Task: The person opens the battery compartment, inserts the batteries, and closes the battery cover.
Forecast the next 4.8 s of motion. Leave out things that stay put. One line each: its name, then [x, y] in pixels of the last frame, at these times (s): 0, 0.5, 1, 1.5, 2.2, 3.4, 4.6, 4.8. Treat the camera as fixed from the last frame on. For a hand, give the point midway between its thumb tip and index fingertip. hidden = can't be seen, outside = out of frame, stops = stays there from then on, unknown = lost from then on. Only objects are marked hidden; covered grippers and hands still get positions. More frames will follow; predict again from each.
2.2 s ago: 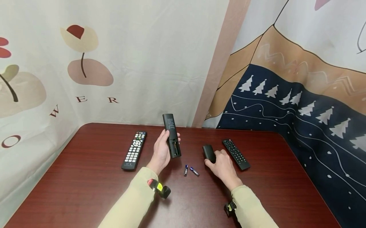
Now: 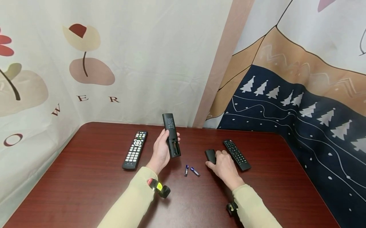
blue AAA battery: [195, 171] [195, 171] [195, 171] [195, 171] [194, 168] [195, 165] [192, 159] [192, 158]
right hand: [207, 161] [200, 162] [194, 166] [191, 169] [190, 170] [189, 166] [187, 159] [186, 159]

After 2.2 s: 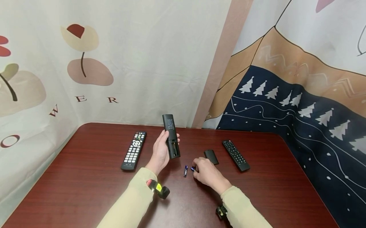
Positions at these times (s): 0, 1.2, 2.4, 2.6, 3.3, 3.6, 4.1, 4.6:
long black remote control with battery compartment: [171, 136] [172, 137] [174, 138] [175, 139] [176, 139] stops
blue AAA battery: [193, 169] [194, 166] [191, 159] [191, 159] [188, 156] [188, 155] [187, 154] [186, 153]
left hand: [164, 129] [165, 130] [168, 131] [168, 132] [169, 132] [170, 132] [171, 133] [172, 134]
right hand: [189, 171] [188, 166] [186, 160] [185, 160] [182, 156] [182, 155] [181, 154] [180, 152]

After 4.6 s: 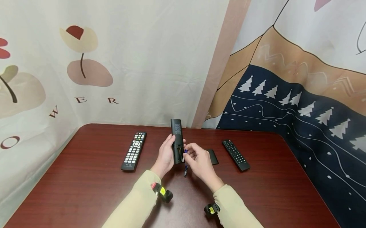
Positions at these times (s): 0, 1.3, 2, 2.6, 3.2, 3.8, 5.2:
blue AAA battery: [185, 153] [182, 152] [181, 152] [181, 153] [181, 151] [179, 153] [177, 152]
right hand: [179, 152] [176, 151] [175, 150] [175, 150] [177, 151] [179, 155] [180, 164]

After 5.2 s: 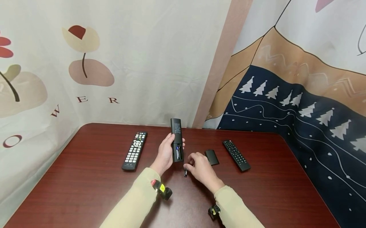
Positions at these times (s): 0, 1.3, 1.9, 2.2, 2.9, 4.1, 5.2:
blue AAA battery: [186, 172] [188, 173] [190, 172] [189, 168] [187, 162] [183, 154] [180, 153]
right hand: [181, 164] [184, 168] [184, 165] [184, 162] [184, 157] [181, 151] [176, 158]

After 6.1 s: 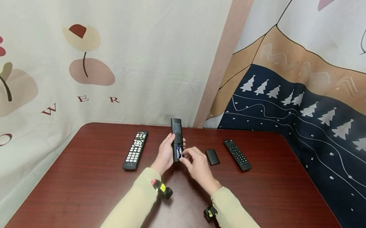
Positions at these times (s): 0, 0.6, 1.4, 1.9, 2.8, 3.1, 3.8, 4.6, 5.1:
right hand: [176, 157] [177, 157] [179, 157] [182, 156] [189, 154] [191, 154] [196, 153] [202, 153] [203, 154]

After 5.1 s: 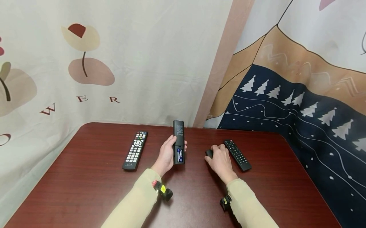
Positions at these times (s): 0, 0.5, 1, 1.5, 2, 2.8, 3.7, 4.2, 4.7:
black battery cover: [209, 153] [209, 154] [208, 154] [208, 154] [206, 154] [203, 154] [196, 155] [192, 156] [189, 156]
right hand: [203, 154] [205, 154] [206, 155] [205, 156] [203, 155] [197, 155] [189, 155] [185, 156] [183, 156]

